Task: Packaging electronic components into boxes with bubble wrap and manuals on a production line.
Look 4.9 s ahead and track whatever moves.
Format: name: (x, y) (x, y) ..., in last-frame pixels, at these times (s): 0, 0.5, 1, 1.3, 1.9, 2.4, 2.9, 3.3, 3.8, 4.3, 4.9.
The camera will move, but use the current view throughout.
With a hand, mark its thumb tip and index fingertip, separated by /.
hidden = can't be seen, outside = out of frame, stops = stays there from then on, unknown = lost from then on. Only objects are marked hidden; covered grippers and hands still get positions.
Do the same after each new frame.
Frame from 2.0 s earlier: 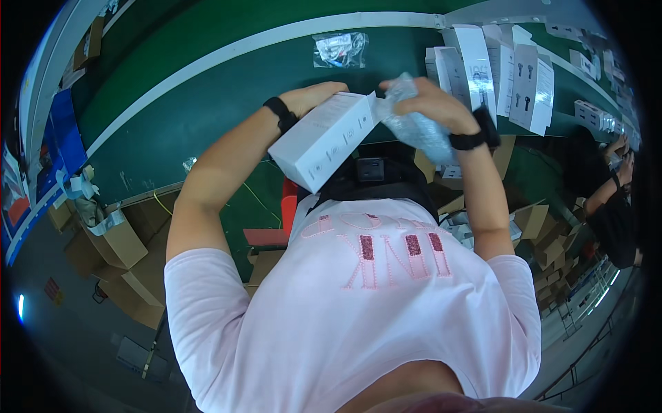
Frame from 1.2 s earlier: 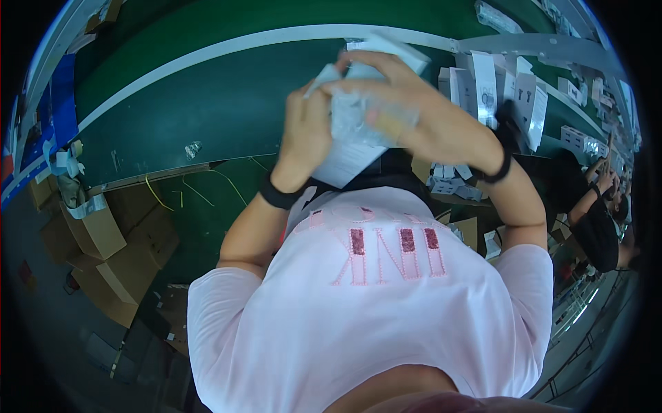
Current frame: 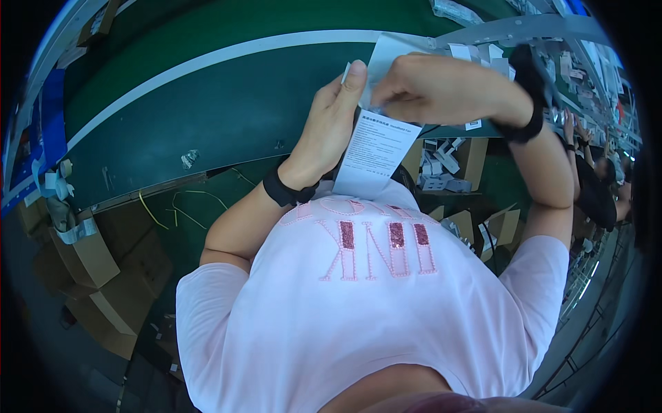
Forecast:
white product box: (378, 139) (384, 131) (392, 141) (415, 129) (539, 111) (532, 103) stops
bubble-wrapped handheld fan: (335, 94) (390, 105) hidden hidden hidden hidden hidden hidden hidden hidden hidden
bubble-wrapped handheld fan: hidden hidden hidden hidden outside (405, 1) (430, 50) (426, 48) (441, 41) (504, 133) (446, 144)
left hand: (353, 65)/(376, 89) (379, 148)/(361, 78) (398, 130)/(384, 81) (423, 118)/(419, 72) (419, 15)/outside outside (367, 18)/(390, 22) (344, 18)/(365, 14) (372, 18)/(371, 4) (436, 62)/(417, 62) (454, 103)/(422, 57)
right hand: (393, 104)/(382, 93) (428, 95)/(407, 53) (420, 115)/(404, 93) (430, 133)/(439, 85) (540, 112)/(554, 119) (550, 112)/(558, 105) (470, 74)/(495, 53) (495, 110)/(498, 56) (471, 84)/(490, 57) (499, 125)/(500, 110) (442, 150)/(451, 121)

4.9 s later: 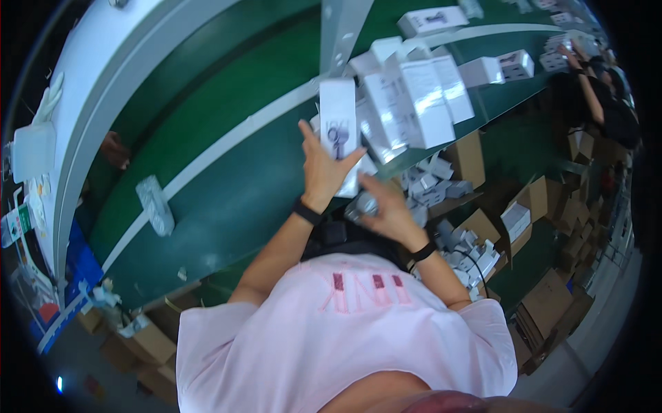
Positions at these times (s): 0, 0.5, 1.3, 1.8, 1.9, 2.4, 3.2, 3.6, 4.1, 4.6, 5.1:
bubble-wrapped handheld fan: (364, 206) (386, 212) (186, 221) (187, 264) (225, 231) (198, 254) (202, 260) (204, 264) (209, 275) (205, 278) (201, 281)
white product box: (338, 129) (254, 204) (245, 264) (259, 283) (255, 284) (202, 263) (216, 296) (214, 293) (215, 294) (214, 291) (201, 293)
small clear accessory bag: hidden hidden hidden (212, 224) (212, 224) (212, 224) (231, 256) (233, 259) (242, 279) (260, 283) (285, 277)
left hand: (360, 152)/(299, 124) (245, 193)/(270, 189) (205, 233)/(225, 210) (229, 253)/(251, 228) (224, 252)/(247, 231) (178, 268)/(184, 242) (186, 271)/(190, 223) (220, 293)/(186, 243) (238, 314)/(188, 260) (247, 319)/(190, 255) (228, 311)/(180, 280)
right hand: (365, 214)/(362, 177) (397, 170)/(382, 160) (116, 164)/(123, 173) (140, 202)/(146, 249) (179, 176)/(187, 182) (240, 144)/(248, 127) (211, 276)/(210, 266) (190, 252)/(164, 243) (214, 290)/(194, 272) (251, 297)/(239, 291) (196, 277)/(188, 260)

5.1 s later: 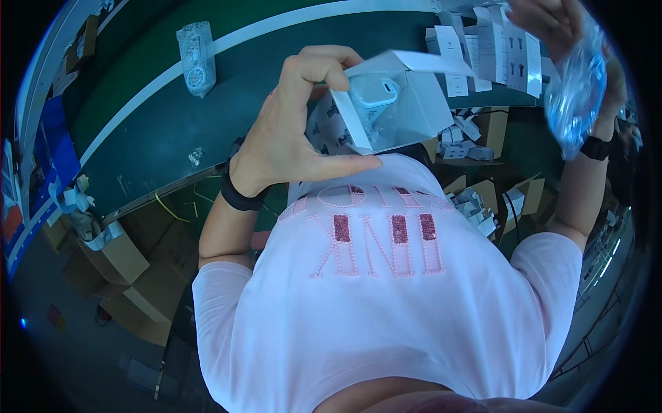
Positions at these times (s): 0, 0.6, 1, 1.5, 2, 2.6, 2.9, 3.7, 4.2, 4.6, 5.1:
bubble-wrapped handheld fan: (372, 98) (332, 78) (341, 61) (373, 70) (370, 68) (366, 66) (365, 66) (402, 80) hidden hidden hidden
white product box: (378, 112) (328, 91) (333, 80) (359, 104) (363, 109) (375, 123) (368, 106) (391, 108) (384, 110) (382, 113) (456, 99)
small clear accessory bag: (575, 93) (480, 123) (428, 142) (398, 91) (353, 31) (391, 91) (372, 77) (388, 91) hidden hidden hidden
left hand: (369, 166)/(349, 81) (343, 135)/(307, 67) (349, 130)/(318, 59) (354, 121)/(332, 45) (361, 106)/(328, 38) (376, 122)/(347, 45) (364, 109)/(306, 41) (375, 117)/(373, 49) (373, 100)/(376, 63) (370, 89)/(356, 51) outside/(182, 4)
right hand: (549, 53)/(533, 35) (379, 90)/(356, 69) (363, 124)/(350, 118) (371, 46)/(380, 39) outside (379, 68)/(372, 58) (432, 10)/outside (404, 31)/(391, 35) (389, 71)/(372, 38) (399, 76)/(379, 67) (460, 99)/(467, 66)

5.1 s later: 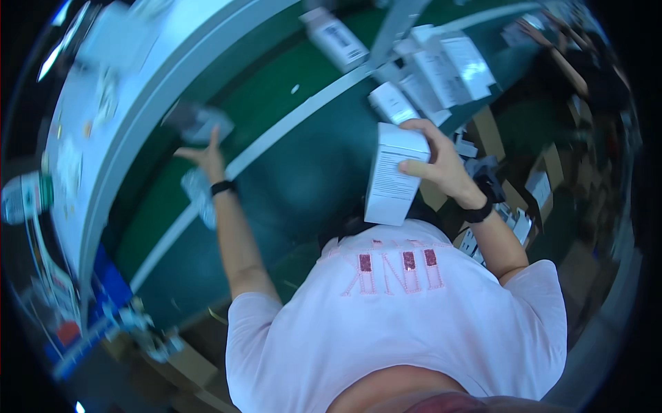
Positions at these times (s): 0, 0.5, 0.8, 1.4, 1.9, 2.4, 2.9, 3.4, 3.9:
white product box: (395, 173) (529, 55) (490, 58) (503, 51) stops
white product box: (199, 122) (306, 103) (368, 126) (372, 124) (372, 124) (373, 116) (404, 113) stops
white product box: (335, 39) (335, 39) (335, 39) (327, 67) (341, 142) (352, 131) stops
white product box: hidden hidden outside (400, 8) (433, 1) (496, 65) (406, 117) (426, 104) (426, 104)
white product box: hidden hidden hidden hidden hidden hidden (297, 37) (299, 63) (302, 106)
left hand: (215, 129)/(175, 151) (310, 106)/(304, 111) (363, 124)/(338, 130) (331, 106)/(294, 86) (347, 156)/(304, 150) (373, 137)/(360, 127) (289, 35)/(256, 35) (301, 12)/(275, 11) (313, 114)/(294, 110)
right hand: (402, 168)/(401, 130) (532, 54)/(549, 54) (492, 60)/(505, 54) outside (443, 4)/(441, 0) (540, 114)/(525, 72) (425, 161)/(434, 119) (453, 8)/outside outside/(454, 1)

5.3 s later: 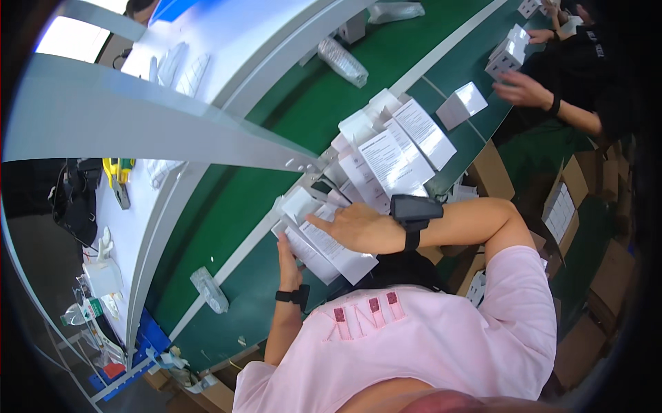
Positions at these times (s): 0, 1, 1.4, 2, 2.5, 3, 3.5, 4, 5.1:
bubble-wrapped handheld fan: (209, 290) (209, 290) (209, 290) (206, 290) (208, 295) (208, 295) (208, 295) (208, 295) (196, 367)
white product box: (305, 251) (299, 239) (299, 239) hidden hidden hidden hidden hidden hidden
white product box: (336, 244) (333, 249) (333, 249) (333, 249) (321, 294) (236, 320) (244, 326) stops
white product box: (352, 28) (369, 35) (431, 73) (260, 315) (268, 290) (229, 283) (271, 290) (265, 280) (265, 280)
small clear accessory bag: hidden hidden hidden hidden hidden (232, 280) (235, 290) (251, 265) hidden
left hand: (279, 235)/(290, 231) (244, 273)/(234, 262) (262, 258)/(240, 247) (220, 281)/(197, 291) (300, 301)/(315, 286) (238, 322)/(245, 308) (245, 326)/(255, 316) (241, 310)/(224, 309) (234, 363)/(232, 336)
right hand: (340, 233)/(315, 214) (368, 23)/(369, 17) (463, 88)/(465, 75) (292, 314)/(294, 300) (296, 283)/(307, 282) (246, 275)/(260, 267) (256, 262)/(255, 244) (247, 265)/(240, 252) (199, 365)/(178, 354)

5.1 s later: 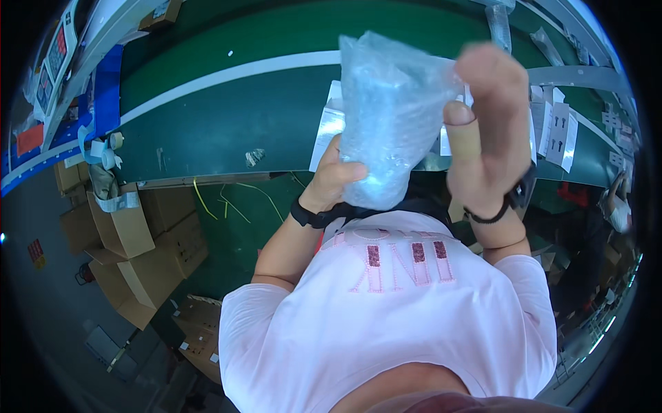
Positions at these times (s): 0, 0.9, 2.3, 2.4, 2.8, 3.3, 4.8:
bubble-wrapped handheld fan: (385, 119) (331, 84) (284, 134) (283, 123) (293, 124) (313, 127) hidden
white product box: (328, 132) (346, 171) (299, 157) (303, 155) (332, 161) (329, 156) (439, 180)
small clear accessory bag: hidden hidden (359, 78) (350, 61) (304, 96) (328, 133) hidden
left hand: (363, 171)/(383, 125) (313, 127)/(314, 141) (253, 146)/(264, 126) (253, 138)/(270, 119) (285, 111)/(317, 97) (332, 162)/(309, 95) (441, 165)/(458, 118)
right hand: (426, 121)/(456, 57) (346, 37)/(339, 39) (353, 71)/(360, 56) (351, 57)/(357, 46) (312, 91)/(308, 63) (346, 105)/(314, 92) (477, 167)/(466, 142)

